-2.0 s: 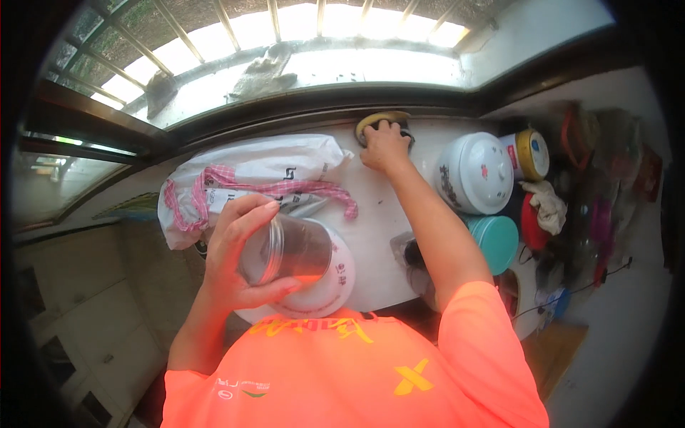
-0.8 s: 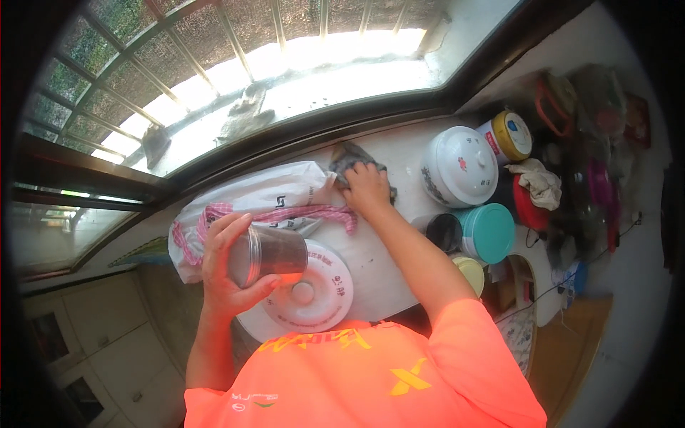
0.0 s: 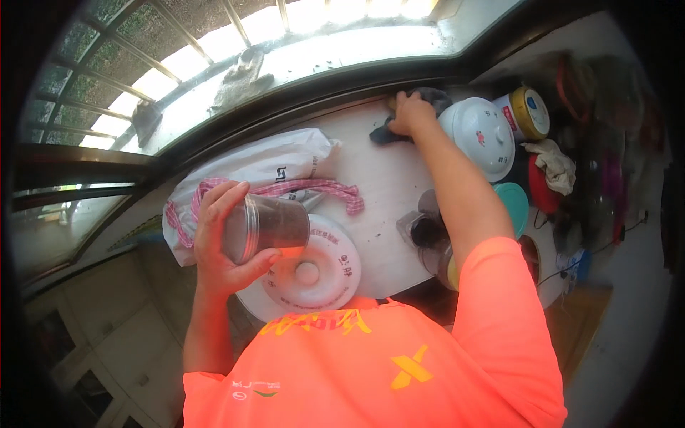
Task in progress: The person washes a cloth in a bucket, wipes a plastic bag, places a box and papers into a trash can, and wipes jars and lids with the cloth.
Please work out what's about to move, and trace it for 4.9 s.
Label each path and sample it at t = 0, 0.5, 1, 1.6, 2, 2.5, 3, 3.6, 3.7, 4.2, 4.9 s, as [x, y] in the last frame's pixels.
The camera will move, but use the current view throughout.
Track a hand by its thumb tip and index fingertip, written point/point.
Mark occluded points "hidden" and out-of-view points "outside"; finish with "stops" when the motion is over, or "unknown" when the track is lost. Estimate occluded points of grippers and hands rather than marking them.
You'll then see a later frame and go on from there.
gray cloth with yellow sponge: [407, 112] [364, 195] [369, 163] [400, 147] [386, 206] [348, 236] [405, 262] [427, 277] [437, 250] [473, 239] [420, 250]
clear plastic jar with clear lid: [270, 227] [303, 170] [351, 112] [364, 125] [354, 125] stops
black-lidded jar with red label: [429, 203] [429, 203] [429, 203] [429, 203] [429, 203] [441, 203] [421, 169] [399, 292] [410, 284] [391, 281] [384, 223]
left hand: [277, 250]/[245, 185] [316, 178]/[298, 116] [361, 129]/[352, 82] [366, 139]/[372, 99] [413, 195]/[430, 160] [434, 225]/[444, 176] [426, 162]/[419, 125] [407, 309]/[430, 246] [410, 317]/[427, 253] [400, 324]/[393, 225] [349, 189]/[376, 174]
right hand: [397, 122]/[402, 101] [371, 188]/[369, 171] [351, 172]/[350, 164] [395, 163]/[396, 142] [352, 204]/[358, 188] [349, 240]/[353, 216] [400, 279]/[420, 247] [420, 302]/[440, 252] [426, 275]/[442, 237] [483, 240]/[483, 213] [408, 273]/[428, 240]

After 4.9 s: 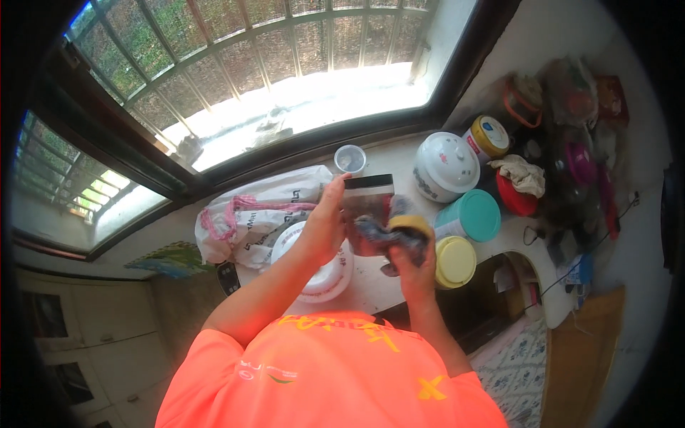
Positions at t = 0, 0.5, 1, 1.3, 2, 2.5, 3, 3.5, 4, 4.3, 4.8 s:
gray cloth with yellow sponge: [398, 233] [402, 213] [418, 210] [385, 234] [382, 269] [395, 173] [383, 158] [381, 194] [383, 202] [410, 169] [361, 210]
black-lidded jar with red label: [368, 214] [371, 239] [382, 232] [372, 209] [368, 193] [354, 188] [357, 189] [354, 184] stops
small glass jar with black lid: [405, 244] [405, 244] [405, 244] [405, 244] [405, 244] [405, 244] [405, 244] [405, 244] [401, 237] [388, 216] [389, 252]
left hand: [340, 181]/[362, 182] [361, 198]/[367, 196] [370, 206]/[370, 199] [371, 209]/[360, 193] [364, 206]/[362, 166] [352, 209]/[350, 170] [351, 212]/[353, 172] [380, 239]/[397, 205] [398, 253]/[411, 223] [387, 233]/[386, 200] [390, 248]/[391, 230]
right hand: [389, 250]/[405, 227] [391, 238]/[407, 206] [419, 229]/[418, 207] [377, 259]/[390, 237] [380, 278]/[396, 263] [385, 178]/[403, 170] [377, 172]/[383, 153] [387, 217]/[381, 197] [395, 207]/[385, 196] [413, 174]/[408, 162] [369, 215]/[370, 189]

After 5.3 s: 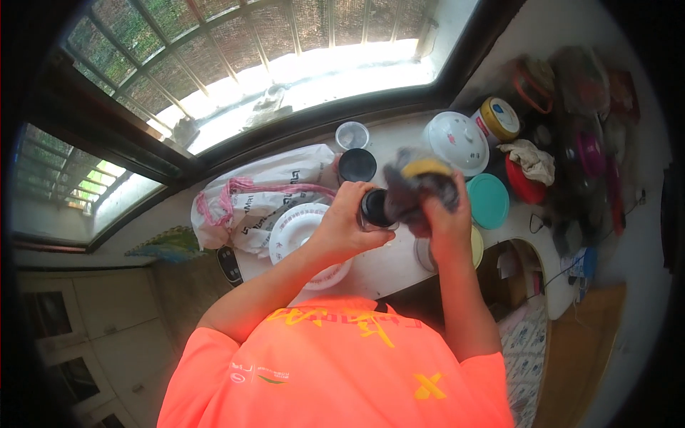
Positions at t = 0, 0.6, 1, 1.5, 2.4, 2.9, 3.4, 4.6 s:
gray cloth with yellow sponge: [418, 188] [389, 184] [404, 205] [421, 192] [414, 196] [431, 179] [434, 167] [434, 164]
small glass jar with black lid: [378, 210] [372, 216] [369, 197] [385, 210] [373, 205] [387, 205] stops
left hand: [388, 235]/[383, 190] [367, 189]/[370, 181] [356, 171]/[364, 173] [367, 181]/[373, 175] [344, 177]/[361, 167] [349, 200]/[355, 166] [347, 222]/[350, 166] [352, 239]/[344, 175]
right hand: [415, 195]/[421, 172] [394, 198]/[391, 178] [405, 214]/[402, 196] [425, 204]/[404, 193] [400, 226]/[395, 199] [426, 205]/[422, 172] [427, 196]/[427, 163] [422, 194]/[425, 164]

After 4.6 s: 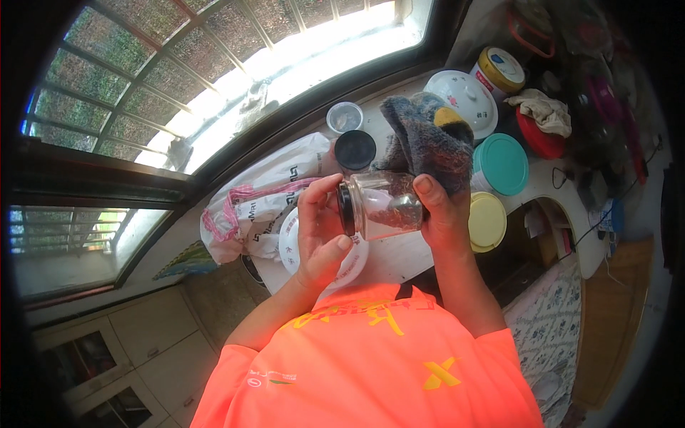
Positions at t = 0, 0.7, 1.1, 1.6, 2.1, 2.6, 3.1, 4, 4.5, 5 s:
gray cloth with yellow sponge: [430, 141] [427, 139] [427, 141] [404, 182] [386, 107] [392, 135] [403, 194] [390, 225] [401, 289] [366, 271]
small glass jar with black lid: [382, 204] [379, 205] [381, 204] [361, 186] [313, 168] [315, 166] [389, 140] [391, 145] stops
left hand: [350, 243]/[332, 171] [348, 246]/[327, 177] [353, 245]/[331, 175] [357, 211]/[326, 167] [305, 193]/[276, 159] [307, 190]/[279, 156] [387, 154]/[373, 114] [390, 156]/[394, 127] [395, 154]/[398, 122] [427, 189]/[438, 164]
right hand: [421, 179]/[422, 141] [414, 180]/[420, 139] [418, 175]/[420, 140] [398, 195]/[389, 180] [377, 127]/[390, 106] [392, 146]/[386, 134] [402, 216]/[401, 197] [383, 250]/[381, 227] [413, 299]/[408, 288] [374, 282]/[367, 274]

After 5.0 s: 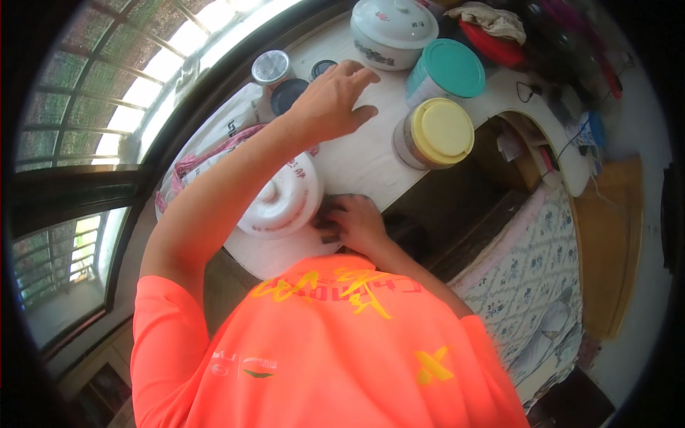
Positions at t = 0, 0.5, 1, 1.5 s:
gray cloth with yellow sponge: [332, 217] [424, 197] [437, 184] [392, 119]
large jar with pale yellow lid: [435, 134] [441, 132] [401, 128] [386, 140]
left hand: [370, 107]/[374, 78] [446, 171]/[445, 102] [406, 164]/[397, 90] [403, 163]/[370, 98]
right hand: [343, 227]/[333, 220] [430, 198]/[437, 184] [448, 190]/[445, 167] [405, 140]/[415, 115]

